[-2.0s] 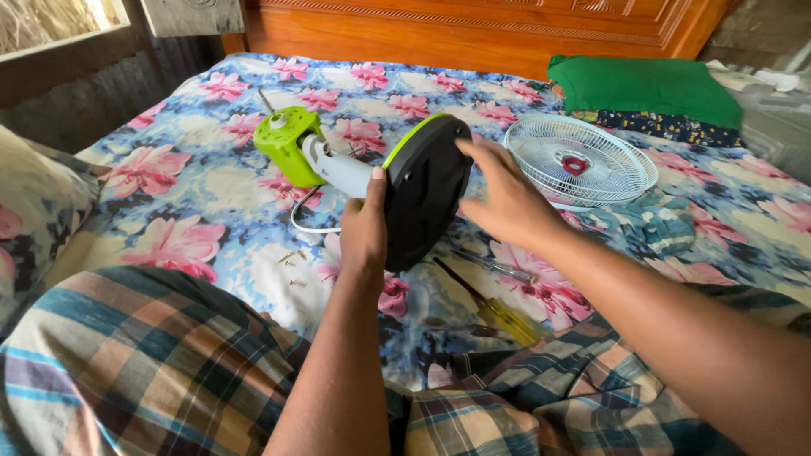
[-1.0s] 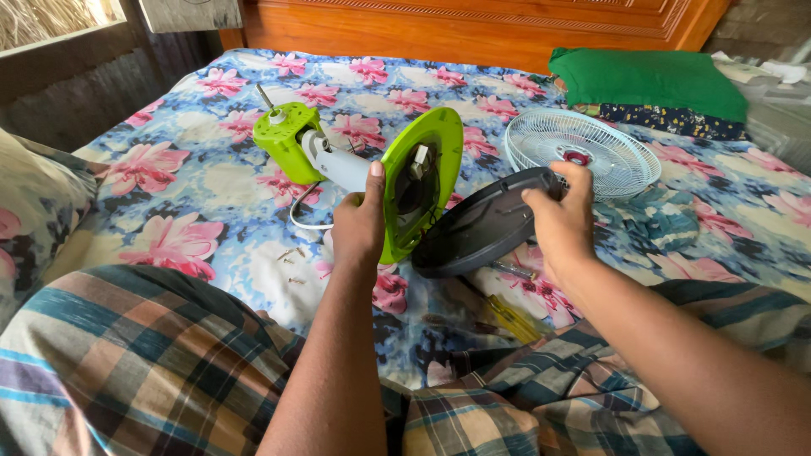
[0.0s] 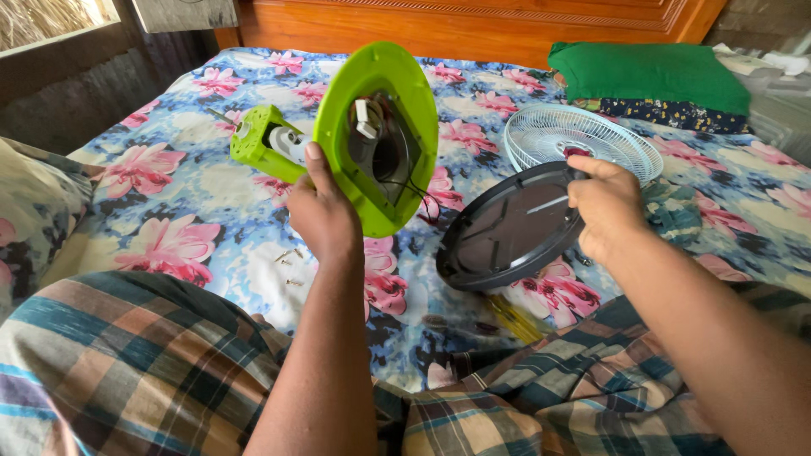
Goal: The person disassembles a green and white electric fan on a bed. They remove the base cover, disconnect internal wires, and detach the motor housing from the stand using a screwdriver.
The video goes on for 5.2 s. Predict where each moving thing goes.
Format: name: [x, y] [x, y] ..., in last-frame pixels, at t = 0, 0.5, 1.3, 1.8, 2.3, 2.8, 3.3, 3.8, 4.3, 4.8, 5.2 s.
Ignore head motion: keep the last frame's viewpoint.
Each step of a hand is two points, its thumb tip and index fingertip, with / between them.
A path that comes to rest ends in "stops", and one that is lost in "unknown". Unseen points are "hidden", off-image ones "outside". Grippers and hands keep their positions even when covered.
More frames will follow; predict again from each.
green and white fan body: [348, 143] [355, 153] [324, 168] [302, 213] stops
round black base cover: [513, 227] [540, 199] [527, 149] [486, 179] [470, 172] [467, 173] [452, 127] [421, 144] [426, 155] [429, 161] [433, 155]
yellow-handled screwdriver: [507, 313] [507, 313] [507, 313] [507, 313] [507, 313] [507, 313] [507, 313] [541, 242] [575, 151] [575, 156] [647, 131]
left hand: [310, 144]/[338, 183] [321, 157]/[345, 193] [416, 158]/[381, 143] [452, 200]/[488, 194] [437, 200]/[468, 193] [437, 202]/[467, 199] [424, 171]/[451, 161] [428, 186]/[430, 178] [436, 193]/[441, 188] [433, 203]/[439, 191] [433, 197]/[444, 183]
right hand: [569, 196]/[567, 160] [612, 188]/[621, 151] [627, 163]/[590, 128] [573, 180]/[539, 168] [553, 214]/[527, 166] [547, 215]/[528, 172] [523, 232]/[518, 242] [532, 234]/[534, 240] [542, 169]/[551, 156] [541, 175]/[546, 165] [587, 144]/[590, 138]

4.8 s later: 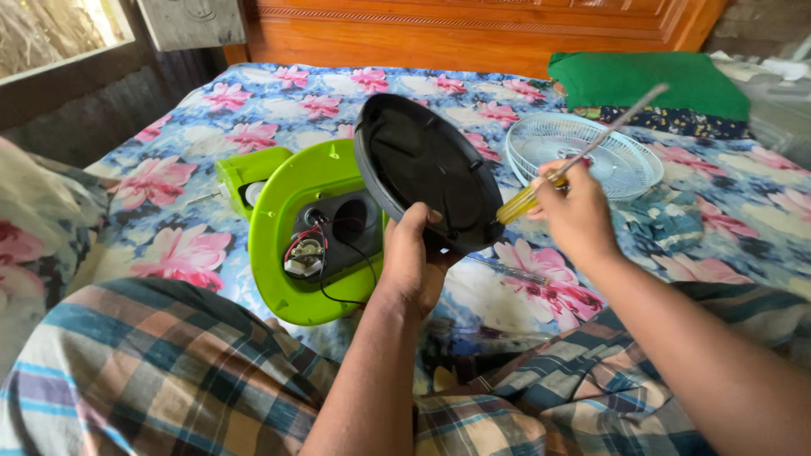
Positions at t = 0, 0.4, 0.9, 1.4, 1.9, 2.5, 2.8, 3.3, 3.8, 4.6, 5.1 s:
round black base cover: [428, 171] [432, 165] [430, 163] [534, 186] [544, 184] [549, 176] [545, 179] [532, 188] [523, 195] [481, 196] [479, 184]
yellow-handled screwdriver: [566, 166] [631, 142] [564, 213] [522, 245] [459, 292] stops
left hand: [432, 211]/[438, 200] [432, 206]/[443, 192] [436, 209]/[443, 195] [527, 288]/[513, 197] [456, 187]/[418, 175] [439, 189]/[449, 184] [428, 180]/[446, 178] [388, 180]/[437, 169] [394, 187]/[432, 180] [366, 214]/[401, 201] [360, 210]/[401, 200]
right hand: [539, 182]/[543, 173] [582, 152]/[584, 146] [547, 212]/[546, 222] [569, 164]/[518, 164] [587, 156]/[540, 147] [581, 142]/[535, 131] [577, 147]/[534, 137] [578, 154]/[537, 148] [557, 163]/[520, 161] [589, 151]/[546, 162] [591, 152]/[552, 166]

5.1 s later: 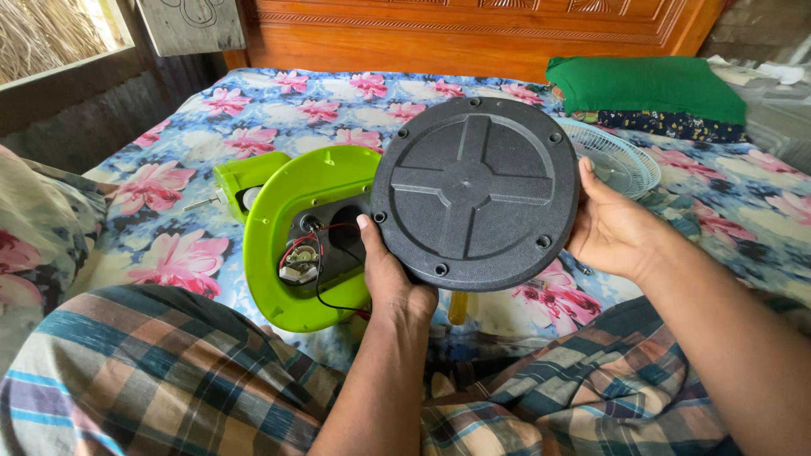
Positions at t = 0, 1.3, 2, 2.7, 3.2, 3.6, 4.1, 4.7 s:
round black base cover: [475, 191] [445, 192] [449, 199] stops
white power cord with red and black wires: [354, 305] [354, 305] [354, 305] [354, 305] [376, 296] [420, 246] [408, 258] [402, 268]
left hand: [358, 218]/[399, 208] [451, 255]/[464, 258] [461, 259]/[470, 260] [232, 132]/[221, 140] [284, 178]/[266, 198] [287, 172]/[269, 187] [403, 243]/[400, 249] [403, 244]/[405, 249]
right hand: [586, 159]/[548, 172] [477, 217]/[476, 195] [476, 225]/[478, 209] [427, 324]/[419, 308] [398, 327]/[396, 308] [443, 260]/[454, 247] [428, 268]/[441, 256] [424, 264]/[410, 251]

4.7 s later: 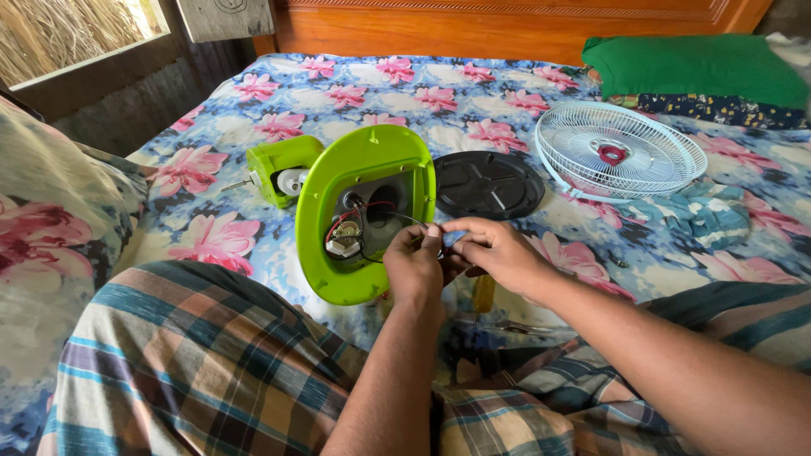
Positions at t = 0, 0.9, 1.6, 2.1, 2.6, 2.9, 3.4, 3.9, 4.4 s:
white power cord with red and black wires: [441, 247] [443, 250] [445, 248] [449, 250] [449, 248] [449, 250] [450, 253] [446, 261] [446, 268]
left hand: [435, 226]/[437, 231] [438, 231]/[441, 248] [439, 234]/[440, 246] [441, 235]/[443, 242] [442, 235]/[442, 241] [442, 237]/[443, 244] [441, 238]/[439, 250] [427, 239]/[434, 249] [429, 208]/[392, 199]
right hand: [456, 246]/[441, 233] [449, 242]/[448, 251] [450, 238]/[451, 253] [456, 238]/[454, 245] [456, 235]/[449, 250] [454, 239]/[452, 249] [456, 245]/[452, 252] [458, 256]/[450, 263] [460, 277]/[453, 278]

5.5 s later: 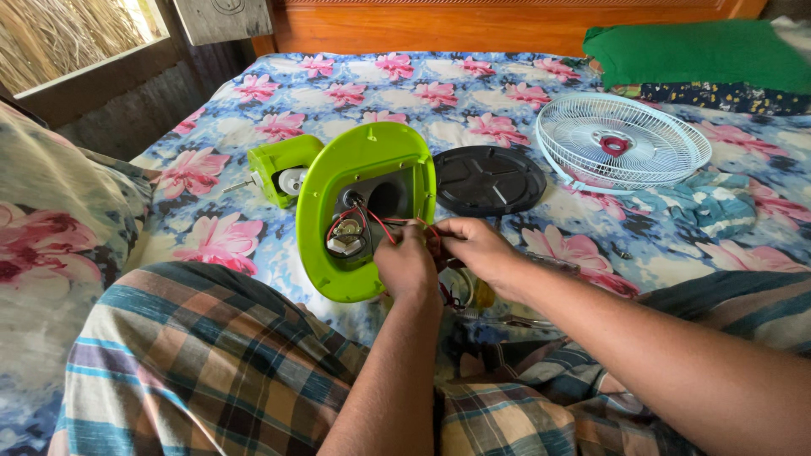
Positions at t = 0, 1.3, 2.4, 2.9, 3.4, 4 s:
white power cord with red and black wires: [431, 237] [428, 246] [426, 248] [422, 244] [426, 252] [450, 242]
left hand: [411, 219]/[420, 225] [420, 233]/[418, 238] [431, 253]/[423, 243] [438, 256]/[423, 230] [457, 260]/[440, 264] [431, 258]/[421, 271]
right hand: [435, 239]/[422, 242] [439, 243]/[436, 257] [438, 237]/[431, 244] [437, 232]/[434, 238] [460, 242]/[451, 238] [478, 228]/[484, 239]

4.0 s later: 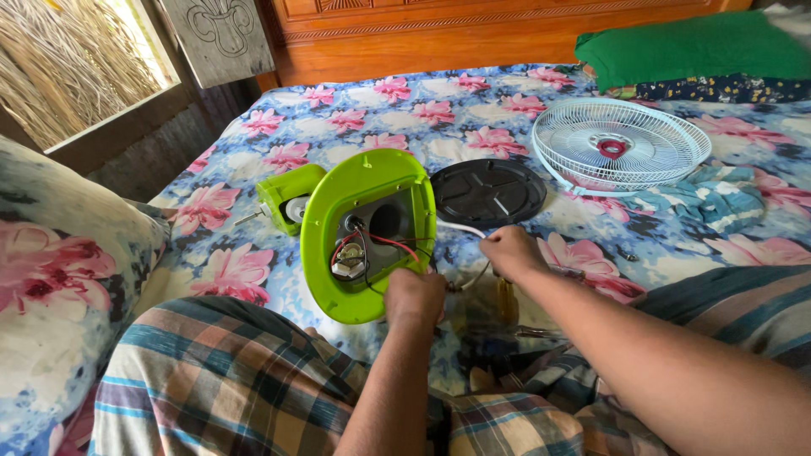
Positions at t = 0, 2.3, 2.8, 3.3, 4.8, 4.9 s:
green and white fan body: [354, 225] [354, 225] [354, 225] [354, 225] [343, 169] [342, 168]
yellow-handled screwdriver: [506, 291] [506, 291] [506, 291] [506, 291] [509, 263] [513, 247]
white power cord with red and black wires: [454, 260] [474, 270] [442, 273] [407, 277] stops
right hand: [481, 243]/[487, 254] [490, 238]/[489, 242] [482, 236]/[481, 234] [484, 239]/[494, 217] [527, 256]/[538, 263] [545, 238]/[547, 247]

